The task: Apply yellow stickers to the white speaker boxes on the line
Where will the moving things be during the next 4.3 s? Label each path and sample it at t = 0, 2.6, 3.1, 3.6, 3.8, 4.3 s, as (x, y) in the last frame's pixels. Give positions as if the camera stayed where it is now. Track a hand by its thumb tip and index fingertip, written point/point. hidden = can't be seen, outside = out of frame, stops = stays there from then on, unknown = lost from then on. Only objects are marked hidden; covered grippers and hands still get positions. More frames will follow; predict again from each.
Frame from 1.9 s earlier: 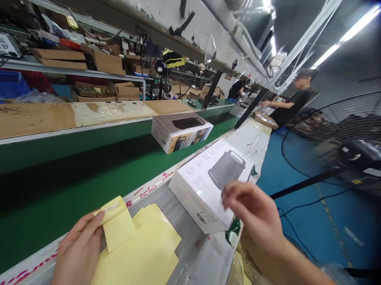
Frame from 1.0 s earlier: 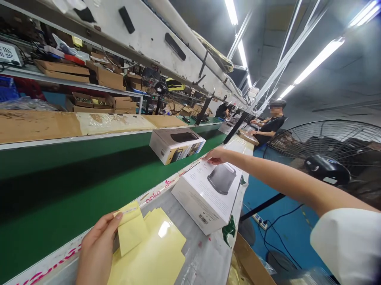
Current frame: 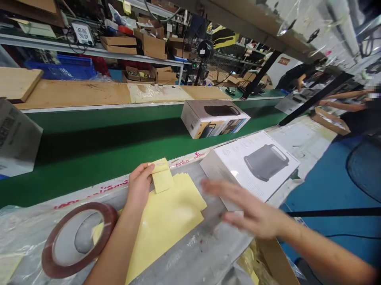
small yellow sticker sheet: (161, 175) hidden hidden (149, 172) (149, 173) (148, 175)
right hand: (218, 207)/(203, 188) (279, 177)/(275, 161) (286, 149)/(274, 144) (221, 263)/(210, 265) (167, 267)/(170, 273) (155, 252)/(150, 254)

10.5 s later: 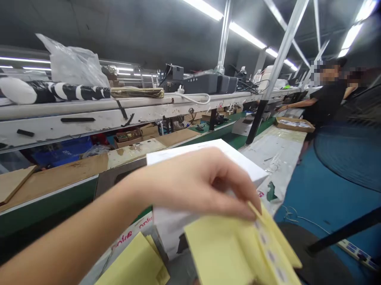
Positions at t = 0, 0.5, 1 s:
small yellow sticker sheet: (241, 249) hidden outside

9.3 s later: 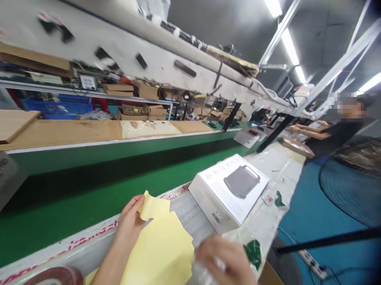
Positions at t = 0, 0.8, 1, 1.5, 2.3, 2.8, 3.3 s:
small yellow sticker sheet: (154, 207) (155, 206) (155, 206) (157, 207) (154, 207) (144, 199) (96, 200)
left hand: (148, 197)/(144, 198) (152, 197)/(147, 199) (152, 198)/(147, 199) (154, 198)/(148, 199) (149, 197)/(146, 196) (132, 189)/(133, 190) (75, 182)/(77, 187)

